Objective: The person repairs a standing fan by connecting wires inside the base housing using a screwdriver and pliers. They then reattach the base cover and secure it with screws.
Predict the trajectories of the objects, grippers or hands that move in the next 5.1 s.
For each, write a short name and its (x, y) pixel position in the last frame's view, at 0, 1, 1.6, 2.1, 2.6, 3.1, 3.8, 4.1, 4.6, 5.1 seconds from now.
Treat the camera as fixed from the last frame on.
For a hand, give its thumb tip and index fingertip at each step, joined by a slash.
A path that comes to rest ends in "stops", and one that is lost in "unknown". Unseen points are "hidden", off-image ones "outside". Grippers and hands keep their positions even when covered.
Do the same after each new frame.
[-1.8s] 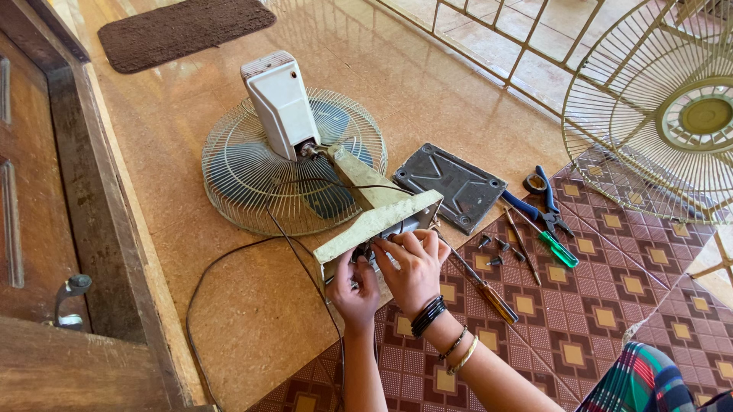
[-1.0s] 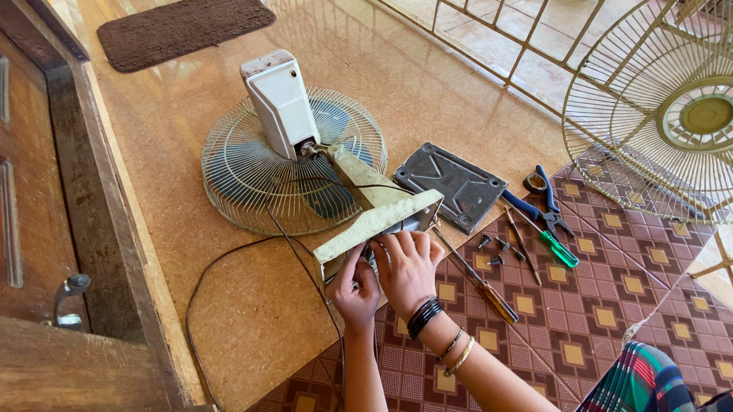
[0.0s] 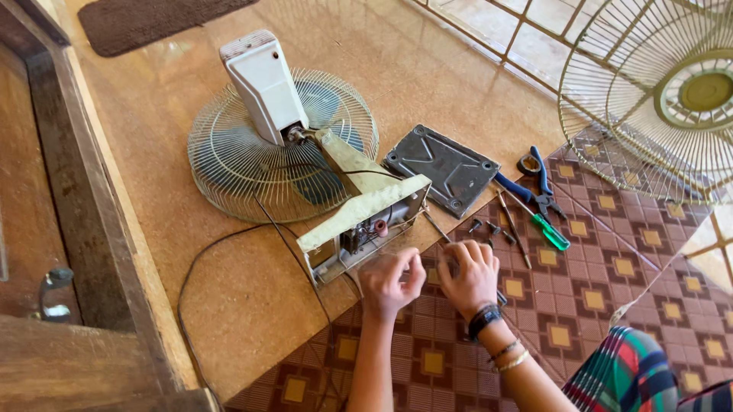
amber-handled long screwdriver: (447, 239) (486, 262) (495, 277) (479, 304) (474, 294) (463, 282) (462, 279) (461, 282) (457, 283) (451, 284)
left hand: (412, 252)/(414, 250) (450, 255)/(446, 254) (416, 247)/(402, 243) (389, 259)/(389, 255) (392, 251)/(396, 246) (385, 249)/(388, 244) (395, 252)/(398, 251) (404, 258)/(403, 249) (405, 259)/(405, 252) (382, 261)/(382, 256)
right hand: (441, 258)/(446, 251) (483, 287)/(488, 272) (480, 297)/(489, 286) (463, 325)/(466, 312) (466, 317)/(469, 297) (462, 305)/(465, 288) (458, 299)/(466, 282) (453, 297)/(457, 290) (452, 314)/(467, 285) (453, 303)/(460, 284)

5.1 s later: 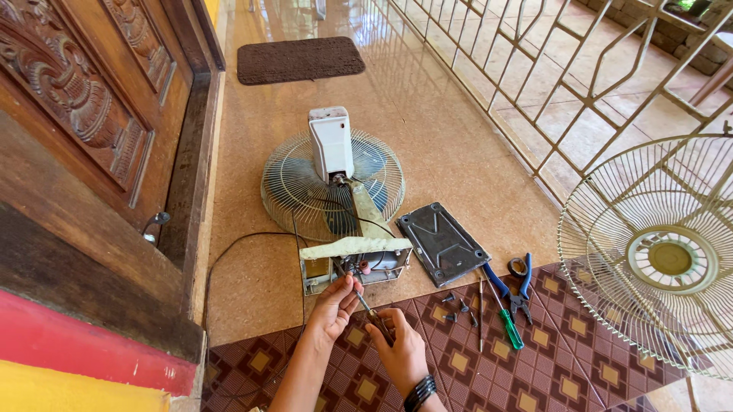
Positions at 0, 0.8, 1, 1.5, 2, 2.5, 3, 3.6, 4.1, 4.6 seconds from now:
left hand: (349, 281)/(352, 278) (364, 292)/(367, 288) (363, 292)/(367, 287) (365, 291)/(368, 287) (364, 292)/(368, 288) (364, 291)/(368, 287) (367, 295)/(369, 289) (367, 294)/(370, 294) (365, 294)/(368, 290) (363, 290)/(367, 287)
right hand: (370, 325)/(383, 316) (381, 332)/(390, 323) (381, 333)/(391, 324) (382, 331)/(392, 324) (383, 332)/(392, 326) (383, 331)/(391, 325) (380, 330)/(393, 319) (381, 334)/(394, 324) (384, 326)/(395, 316) (380, 327)/(393, 317)

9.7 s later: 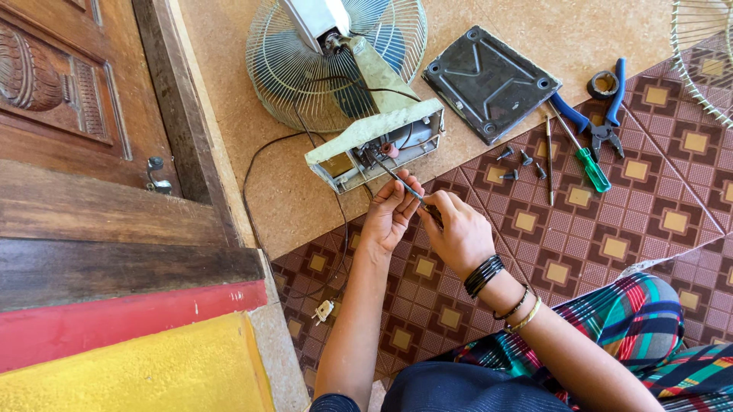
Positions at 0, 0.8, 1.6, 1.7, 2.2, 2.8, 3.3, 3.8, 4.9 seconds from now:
amber-handled long screwdriver: (413, 192) (414, 198) (413, 202) (414, 203) (417, 207) (402, 212) (406, 210) (413, 210) (412, 205)
left hand: (398, 186)/(404, 175) (392, 184)/(401, 172) (396, 183)/(400, 177) (397, 183)/(400, 177) (380, 186)/(380, 192) (383, 183)/(378, 188) (394, 186)/(388, 186) stops
right hand: (421, 213)/(430, 201) (420, 213)/(427, 202) (424, 210)/(419, 208) (425, 208)/(418, 207) (434, 220)/(441, 207) (427, 223)/(429, 209) (430, 221)/(428, 206) stops

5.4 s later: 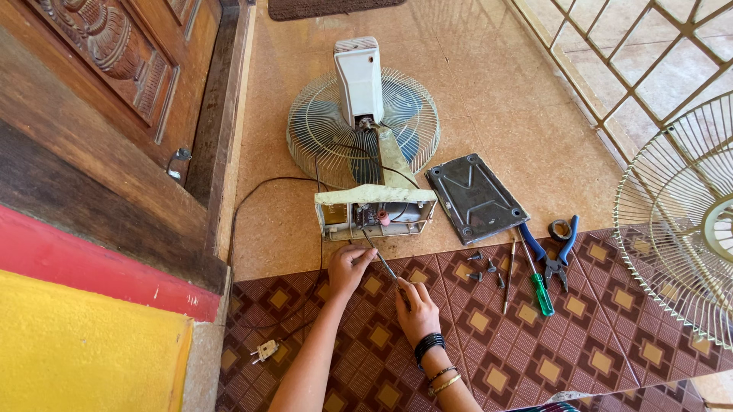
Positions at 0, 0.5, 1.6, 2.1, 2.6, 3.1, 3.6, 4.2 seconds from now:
amber-handled long screwdriver: (389, 270) (390, 272) (421, 273) (443, 279) stops
thin brown paintbrush: (510, 276) (510, 276) (510, 276) (510, 276) (510, 276) (511, 268) (507, 271) (421, 253)
left hand: (376, 251)/(373, 255) (377, 249)/(373, 255) (375, 248)/(375, 250) (450, 281)/(442, 281) (478, 286)/(473, 284) (417, 274)/(416, 270) (389, 272)/(387, 270) (345, 246)/(330, 230)
right hand: (398, 292)/(399, 279) (398, 293)/(400, 278) (430, 292)/(433, 279) (469, 284)/(474, 281) (510, 275)/(517, 282) (499, 283)/(516, 285) (508, 285)/(518, 281) (439, 253)/(433, 248)

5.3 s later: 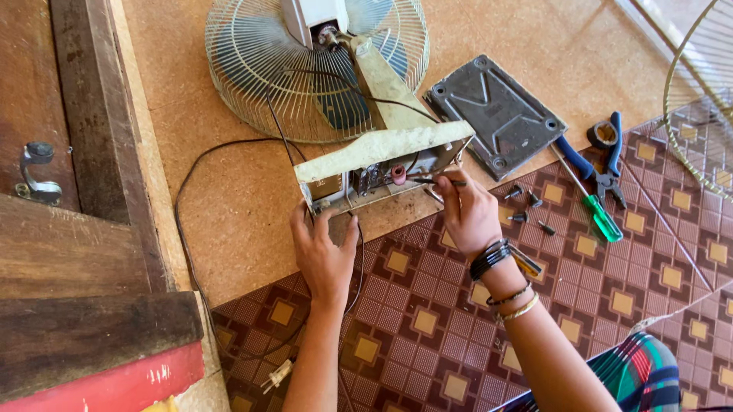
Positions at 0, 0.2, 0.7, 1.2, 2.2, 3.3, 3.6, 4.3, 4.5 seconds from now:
thin brown paintbrush: (435, 181) (445, 180) (420, 198) (407, 198) (405, 217) (403, 217) (398, 209) (378, 215) (382, 221)
left hand: (354, 221)/(332, 213) (359, 224)/(334, 214) (362, 225)/(338, 215) (359, 224)/(338, 214) (351, 223)/(339, 217) (350, 223)/(341, 221) (346, 223)/(340, 220) (322, 231)/(319, 225) (320, 230)/(315, 218)
right hand: (444, 181)/(444, 183) (451, 177)/(452, 180) (416, 191)/(412, 193) (410, 196)/(405, 196) (416, 207)/(410, 209) (420, 226)/(414, 217) (415, 215)/(411, 209) (398, 213)/(389, 209) (402, 218)/(394, 213)

